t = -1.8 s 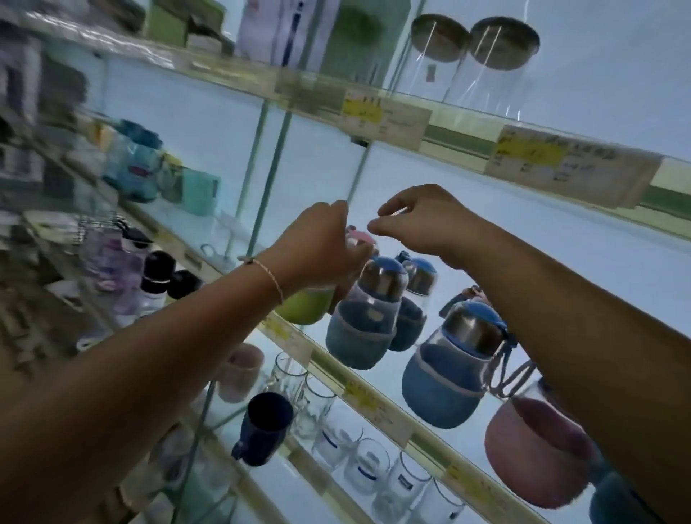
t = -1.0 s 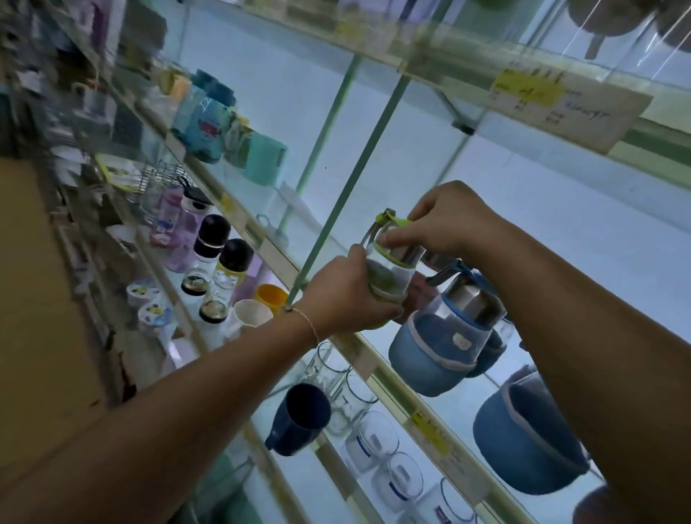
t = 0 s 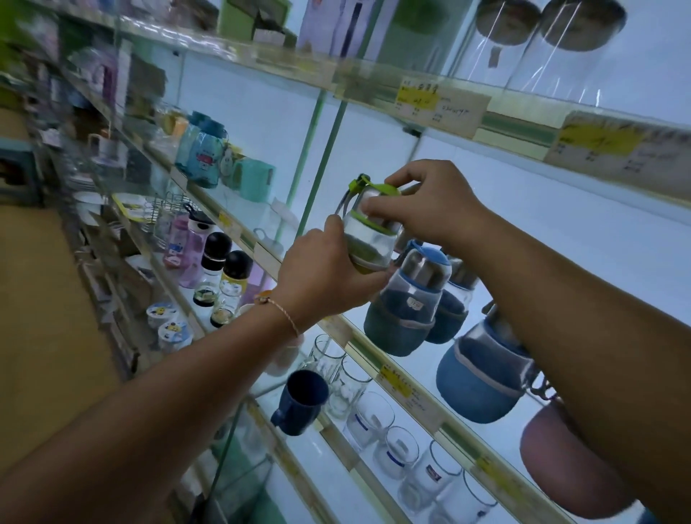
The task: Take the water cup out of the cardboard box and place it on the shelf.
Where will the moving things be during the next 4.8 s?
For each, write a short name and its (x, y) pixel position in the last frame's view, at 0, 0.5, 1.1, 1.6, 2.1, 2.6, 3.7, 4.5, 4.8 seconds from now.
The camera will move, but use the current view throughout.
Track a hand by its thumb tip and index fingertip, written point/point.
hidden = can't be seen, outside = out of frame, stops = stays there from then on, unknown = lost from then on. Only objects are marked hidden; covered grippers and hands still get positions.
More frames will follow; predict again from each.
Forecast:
glass bottle with green sleeve: (369, 238) (504, 308) outside hidden outside outside outside outside outside
left hand: (399, 262)/(351, 225) (531, 350)/(470, 280) outside unknown
right hand: (360, 200)/(380, 188) (500, 257)/(514, 235) outside unknown

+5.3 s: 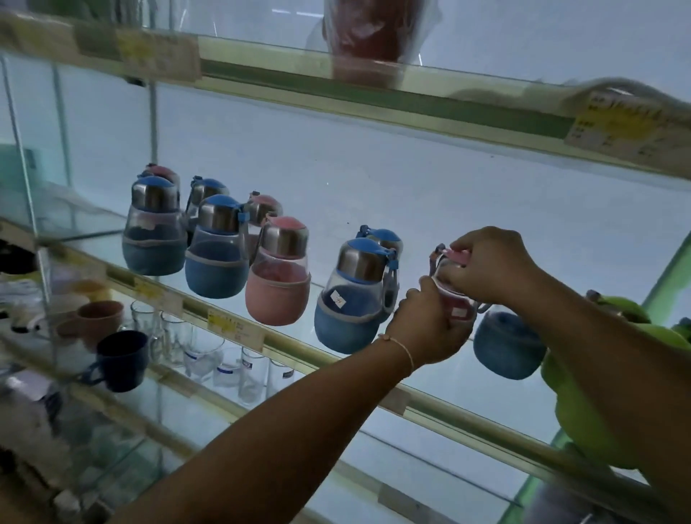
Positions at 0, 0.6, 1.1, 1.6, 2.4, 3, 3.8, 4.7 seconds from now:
glass bottle with pink sleeve: (455, 294) (487, 302) (451, 303) (260, 239) (51, 178) (107, 200) (107, 210) (107, 210)
glass bottle with blue sleeve: (153, 227) (153, 227) (153, 227) (153, 227) (153, 227) (153, 227) (156, 226) (154, 205)
left hand: (481, 319)/(446, 286) (517, 330)/(465, 291) (483, 334)/(423, 287) (276, 263)/(244, 218) (57, 191)/(34, 170) (103, 209)/(88, 197) (124, 218)/(123, 192) (138, 219)/(119, 179)
right hand: (443, 262)/(449, 262) (479, 256)/(485, 240) (434, 255)/(443, 232) (228, 188)/(247, 167) (9, 137)/(32, 134) (72, 171)/(91, 167) (107, 171)/(133, 165) (123, 170)/(134, 146)

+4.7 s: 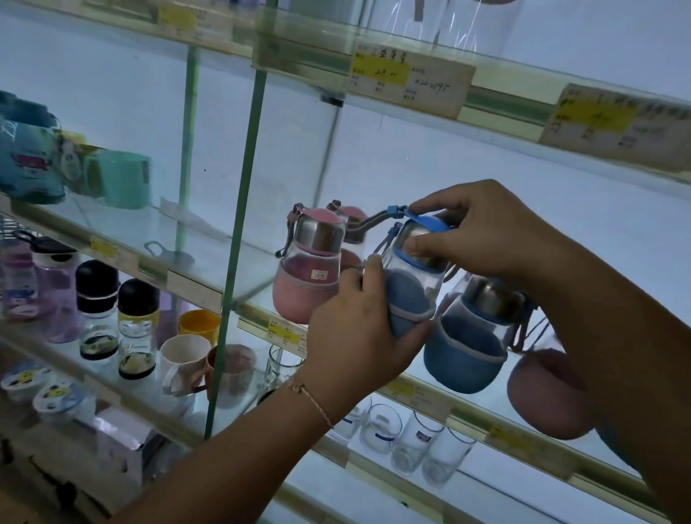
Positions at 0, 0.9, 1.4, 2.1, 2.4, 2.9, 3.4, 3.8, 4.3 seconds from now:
glass bottle with blue sleeve: (410, 279) outside outside outside outside outside outside stops
left hand: (440, 314)/(379, 246) outside outside outside outside outside outside outside (594, 303)/(546, 273)
right hand: (406, 242)/(403, 206) outside outside outside outside outside outside outside (559, 266)/(547, 236)

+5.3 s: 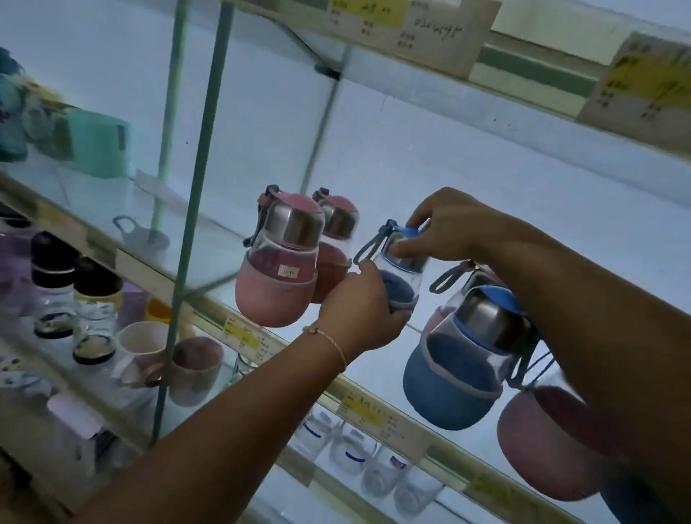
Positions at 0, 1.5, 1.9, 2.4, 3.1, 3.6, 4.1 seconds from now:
glass bottle with blue sleeve: (397, 276) (677, 441) outside outside outside outside outside
left hand: (409, 301)/(378, 263) outside/(581, 370) outside outside outside outside outside
right hand: (389, 245)/(410, 237) (690, 340)/(657, 273) outside outside outside outside outside

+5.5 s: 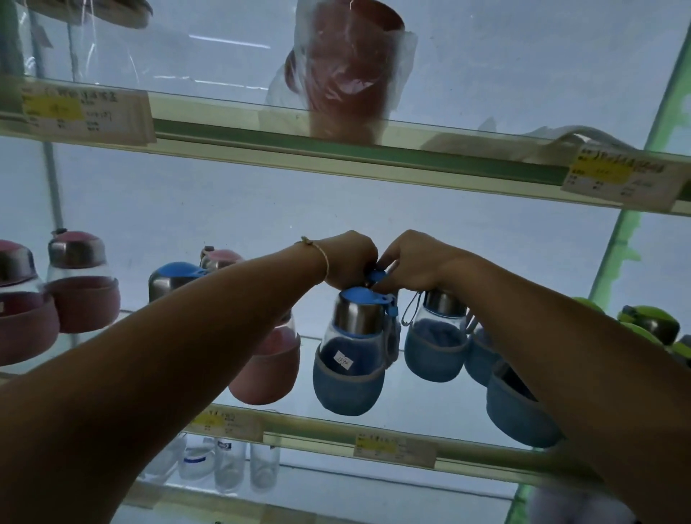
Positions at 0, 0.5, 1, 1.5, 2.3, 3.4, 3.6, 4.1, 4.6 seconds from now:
glass bottle with blue sleeve: (437, 335) (437, 335) (437, 335) (440, 333) (480, 327) stops
glass bottle with blue sleeve and price sticker: (352, 352) (352, 352) (352, 352) (352, 352) (353, 354) (438, 368) (447, 370) (459, 369) (458, 368)
left hand: (370, 278)/(366, 273) (373, 291)/(380, 271) (384, 289)/(384, 273) (388, 295)/(386, 275) (355, 282)/(342, 290) (457, 401)/(430, 306) (463, 406)/(439, 311) (467, 408)/(440, 320) (459, 401)/(434, 320)
right hand: (372, 288)/(374, 273) (440, 275)/(446, 262) (497, 315)/(487, 293) (442, 302)/(439, 278) (366, 294)/(355, 279) (413, 291)/(465, 299) (450, 296)/(474, 309) (469, 323)/(453, 306) (467, 321)/(457, 307)

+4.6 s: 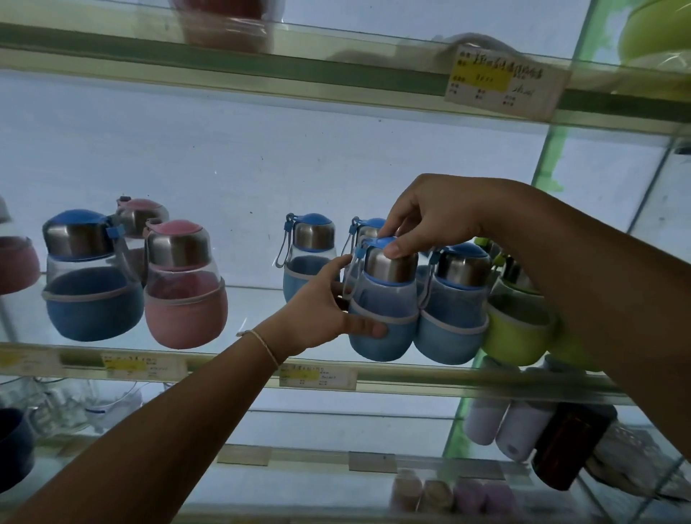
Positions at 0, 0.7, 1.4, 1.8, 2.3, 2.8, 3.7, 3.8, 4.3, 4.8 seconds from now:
glass bottle with blue sleeve: (90, 277) (90, 277) (90, 277) (90, 277) (90, 277) (63, 279) (11, 256) outside (79, 284) (259, 275)
left hand: (380, 329)/(363, 259) (382, 329)/(369, 264) (378, 328)/(357, 256) (368, 299)/(338, 236) (116, 202)/(109, 155) (86, 278)/(72, 218) (50, 267)/(42, 230) (36, 262)/(32, 223) (103, 311)/(126, 260) (289, 285)/(258, 251)
right hand: (381, 252)/(377, 241) (410, 229)/(404, 228) (419, 264)/(409, 243) (361, 220)/(358, 202) (147, 185)/(155, 170) (28, 231)/(74, 214) (17, 218)/(11, 184) (4, 208)/outside (91, 226)/(58, 181) (265, 236)/(232, 191)

